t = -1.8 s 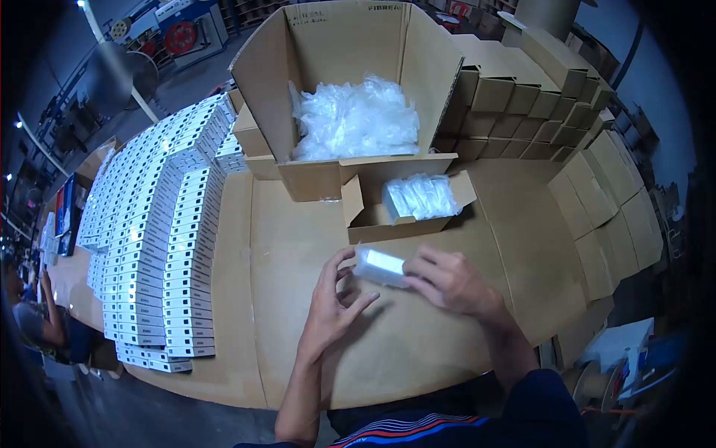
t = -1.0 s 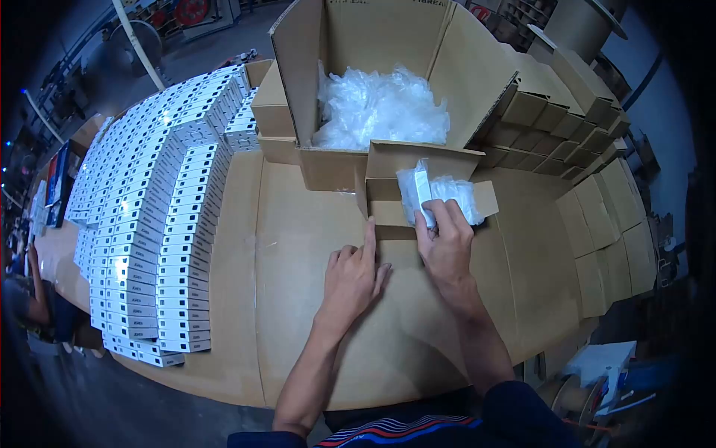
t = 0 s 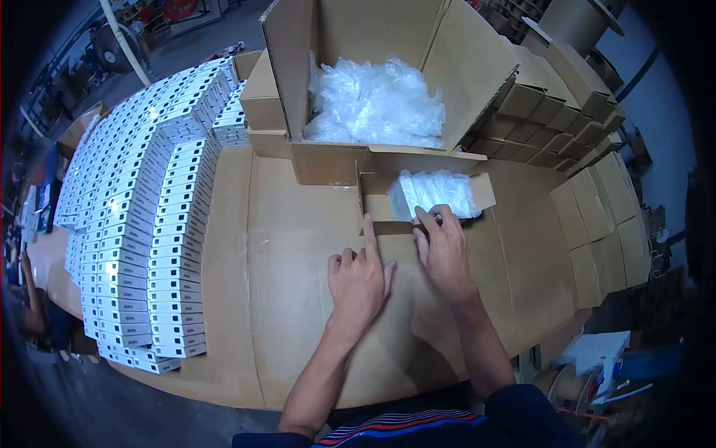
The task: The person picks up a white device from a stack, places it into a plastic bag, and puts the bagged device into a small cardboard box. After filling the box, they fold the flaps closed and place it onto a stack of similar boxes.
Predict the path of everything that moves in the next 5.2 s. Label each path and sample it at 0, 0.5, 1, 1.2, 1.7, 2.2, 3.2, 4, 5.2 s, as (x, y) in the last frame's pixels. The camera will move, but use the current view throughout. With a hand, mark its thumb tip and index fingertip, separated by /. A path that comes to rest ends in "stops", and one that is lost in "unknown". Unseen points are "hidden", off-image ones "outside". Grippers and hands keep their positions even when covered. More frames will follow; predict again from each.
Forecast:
flat white square device: hidden hidden (166, 120) (170, 130) (224, 136) (428, 70) (423, 61) (432, 55) (452, 310)
clear plastic bag: hidden hidden hidden hidden hidden (353, 79) (381, 60) (390, 61) (435, 329)
left hand: (390, 266)/(365, 218) (373, 272)/(357, 218) (171, 128)/(171, 103) (174, 142)/(175, 130) (229, 173)/(217, 161) (362, 108)/(362, 95) (366, 44)/(358, 62) outside/(362, 29) (431, 341)/(429, 338)
right hand: (417, 230)/(419, 212) (422, 234)/(421, 204) (217, 154)/(213, 123) (219, 150)/(222, 111) (222, 132)/(209, 130) (420, 83)/(410, 76) (393, 67)/(399, 78) (409, 66)/(418, 57) (423, 345)/(434, 333)

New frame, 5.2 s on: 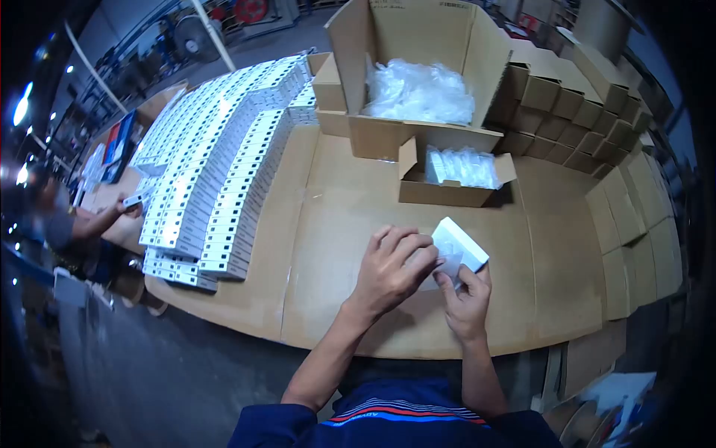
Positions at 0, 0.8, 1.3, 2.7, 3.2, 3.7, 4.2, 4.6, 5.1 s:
flat white square device: (460, 249) (460, 253) (456, 219) (428, 241) (439, 244) (431, 247) (428, 248) (427, 248) (442, 150)
clear plastic bag: (440, 258) (419, 253) (425, 271) (429, 239) (438, 241) (431, 244) (428, 247) (426, 250) (441, 149)
left hand: (433, 263)/(429, 253) (426, 284)/(415, 247) (419, 290)/(416, 266) (397, 228)/(405, 210) (422, 241)/(424, 232) (409, 229)/(421, 238) (399, 223)/(408, 229) (417, 254)/(418, 242) (412, 208)/(403, 172)
right hand: (430, 278)/(443, 270) (433, 282)/(442, 274) (465, 233)/(473, 219) (459, 237)/(456, 230) (467, 232)/(464, 231) (448, 239)/(446, 237) (438, 257)/(435, 240) (438, 257)/(437, 240) (454, 166)/(462, 161)

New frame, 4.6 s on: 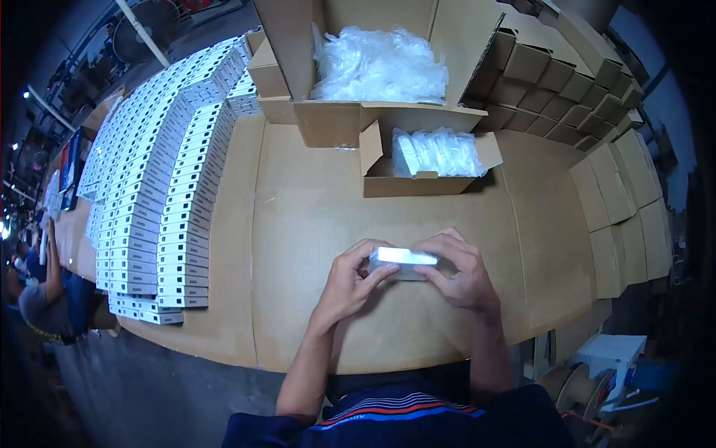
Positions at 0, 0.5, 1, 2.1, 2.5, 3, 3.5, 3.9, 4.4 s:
flat white square device: (404, 262) (417, 142) (399, 147) (396, 152) stops
clear plastic bag: (403, 264) (415, 141) (398, 146) stops
flat white square device: hidden hidden hidden (191, 90) (192, 103) (226, 104) (426, 7) (432, 17) (445, 147)
clear plastic bag: hidden hidden hidden hidden hidden hidden (373, 38) outside (403, 190)
left hand: (393, 269)/(392, 253) (382, 211)/(366, 168) (378, 212)/(356, 169) (195, 99)/(193, 77) (194, 102)/(192, 91) (222, 156)/(204, 126) (366, 42)/(374, 26) outside (328, 184)/(361, 178)
right hand: (419, 273)/(416, 254) (433, 163)/(444, 155) (404, 164)/(410, 154) (217, 114)/(208, 90) (214, 105)/(212, 65) (230, 110)/(221, 116) (410, 27)/(409, 7) (398, 21)/(415, 15) (430, 194)/(433, 181)

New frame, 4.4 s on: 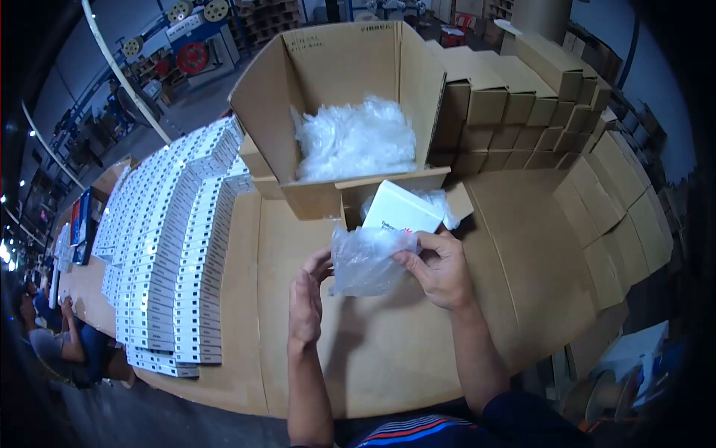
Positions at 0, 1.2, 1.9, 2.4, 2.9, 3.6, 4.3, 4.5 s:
flat white square device: (402, 217) (428, 304) (441, 293) (435, 299) (437, 272) (413, 296) (388, 300) (386, 300)
clear plastic bag: (369, 260) (406, 324) (397, 310) (389, 314) (401, 329) (404, 331) (386, 327) (386, 324)
left hand: (307, 261)/(337, 251) (393, 312)/(381, 304) (322, 290)/(316, 265) (392, 333)/(381, 304) (404, 335)/(396, 318) (405, 337)/(397, 313) (361, 312)/(375, 306) (353, 310)/(370, 301)
right hand: (391, 260)/(395, 248) (412, 333)/(416, 321) (421, 317)/(424, 308) (420, 321)/(421, 312) (448, 286)/(476, 257) (424, 296)/(423, 290) (419, 297)/(414, 283) (420, 303)/(414, 298)

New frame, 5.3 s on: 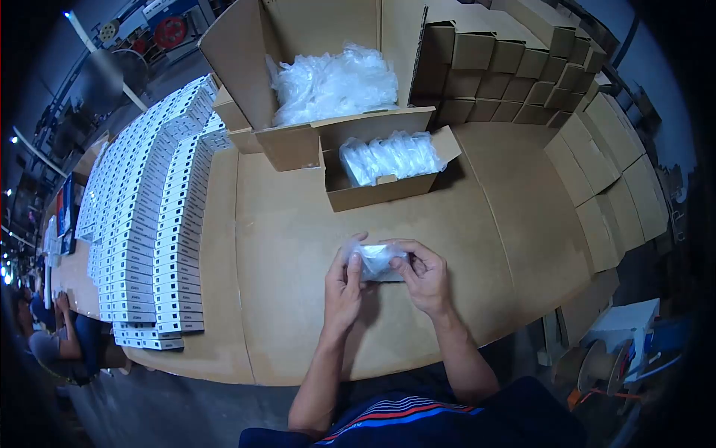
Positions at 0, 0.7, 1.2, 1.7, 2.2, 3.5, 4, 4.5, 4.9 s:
flat white square device: (378, 261) (375, 270) (376, 274) (364, 274) (339, 151) hidden hidden hidden hidden
clear plastic bag: (376, 261) (371, 265) (373, 276) (361, 276) (336, 148) hidden hidden hidden hidden
flat white square device: hidden hidden hidden hidden hidden hidden (173, 131) (163, 144) (302, 84)
left hand: (356, 254)/(365, 241) (339, 251)/(358, 257) (365, 285)/(361, 258) (356, 281)/(358, 261) (344, 225)/(323, 183) (196, 163)/(183, 148) (176, 136)/(173, 121) (178, 166)/(166, 158) (248, 126)/(244, 117)
right hand: (391, 260)/(388, 246) (374, 283)/(368, 262) (378, 285)/(376, 264) (384, 281)/(378, 268) (356, 172)/(361, 159) (264, 178)/(257, 145) (220, 145)/(203, 118) (173, 143)/(179, 116) (307, 94)/(293, 97)

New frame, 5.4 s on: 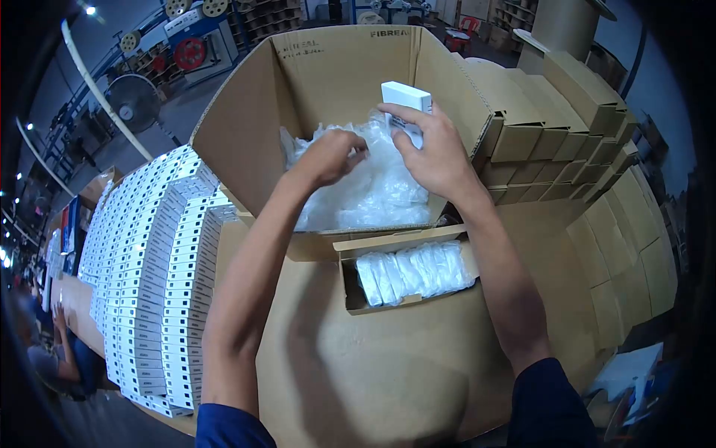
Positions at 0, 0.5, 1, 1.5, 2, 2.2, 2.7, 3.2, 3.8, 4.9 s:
flat white square device: (406, 110) (388, 134) (410, 322) (419, 361) (404, 378) (431, 360) (399, 373) (424, 375) (380, 392) (368, 367)
clear plastic bag: (364, 155) (345, 163) (364, 333) (363, 386) (352, 384) (361, 397) (356, 403) (364, 392) (370, 393) (368, 383)
left hand: (361, 159)/(363, 152) (320, 123)/(319, 128) (335, 338)/(345, 335) (319, 383)/(321, 373) (371, 405)/(356, 377) (370, 409)/(360, 391) (368, 398)/(359, 388) (372, 399)/(366, 390) (376, 399)/(367, 384) (332, 379)/(337, 354)
right hand: (397, 133)/(387, 109) (368, 163)/(374, 159) (378, 361)/(386, 347) (405, 388)/(405, 369) (385, 402)/(390, 390) (420, 391)/(420, 371) (391, 405)/(391, 399) (431, 391)/(415, 396) (409, 397)/(388, 406) (404, 367)/(401, 360)

